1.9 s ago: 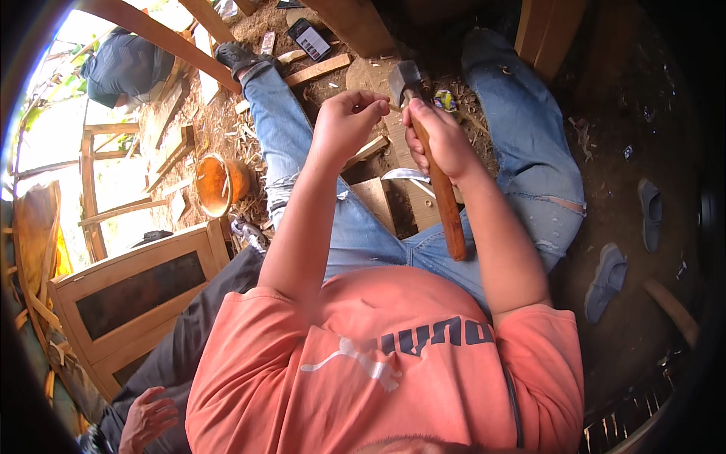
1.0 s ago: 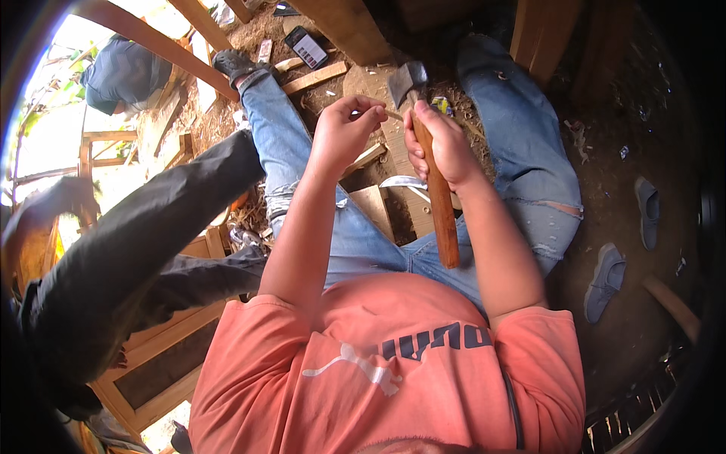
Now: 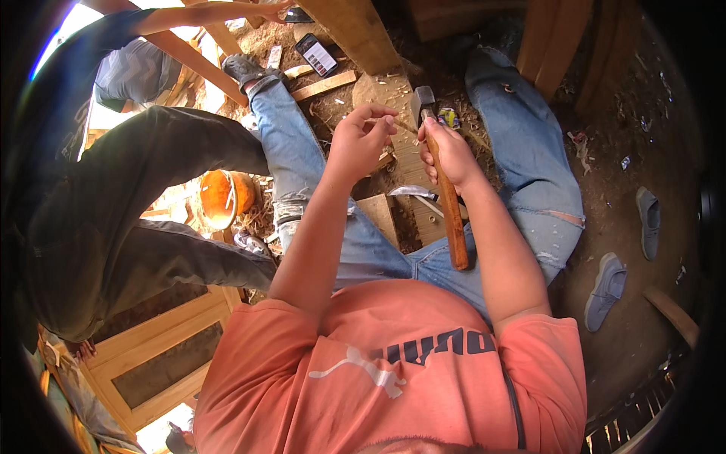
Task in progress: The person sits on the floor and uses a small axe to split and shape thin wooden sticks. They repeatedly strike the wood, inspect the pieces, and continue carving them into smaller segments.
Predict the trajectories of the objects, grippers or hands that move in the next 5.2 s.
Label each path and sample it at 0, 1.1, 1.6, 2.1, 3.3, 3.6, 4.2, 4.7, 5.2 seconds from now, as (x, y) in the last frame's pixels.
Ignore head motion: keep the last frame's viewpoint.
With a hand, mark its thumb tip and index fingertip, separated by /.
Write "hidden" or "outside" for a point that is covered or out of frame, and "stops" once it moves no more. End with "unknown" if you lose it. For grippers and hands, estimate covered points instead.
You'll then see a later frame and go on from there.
small axe with wooden handle: (442, 175) (448, 174) (449, 178) (433, 179) (426, 187) stops
left hand: (390, 118)/(392, 117) (380, 109)/(375, 106) (378, 109)/(379, 110) (386, 119)/(378, 126) (381, 120)/(381, 121) stops
right hand: (428, 119)/(420, 141) (437, 113)/(430, 131) (432, 120)/(424, 136) (425, 123)/(408, 139) (407, 132)/(400, 147) (413, 131)/(403, 148) (423, 122)/(408, 145) (417, 124)/(406, 145) (416, 127)/(405, 148)

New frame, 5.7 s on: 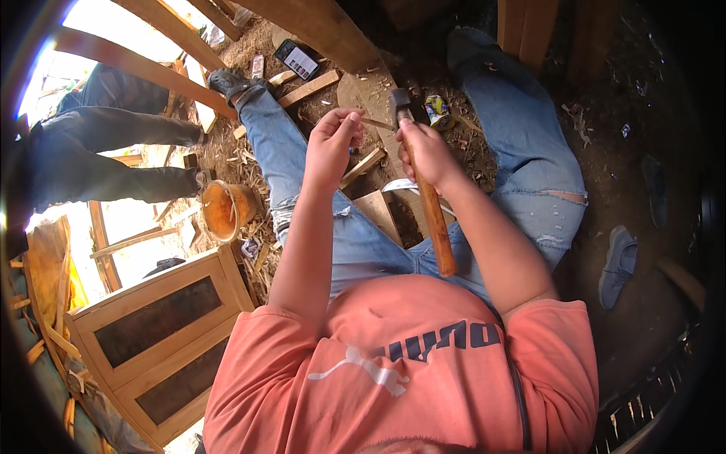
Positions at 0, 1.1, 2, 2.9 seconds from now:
small axe with wooden handle: (424, 180) (438, 167) (453, 152) (417, 156)
thin wooden stick: (377, 124) (386, 97) (399, 121) (407, 108)
left hand: (354, 113)/(361, 114) (382, 123)/(376, 114) (385, 151)/(379, 148) (394, 137)/(398, 137)
right hand: (403, 119)/(399, 140) (415, 116)/(414, 119) (441, 97)/(431, 114) (399, 151)/(410, 137)

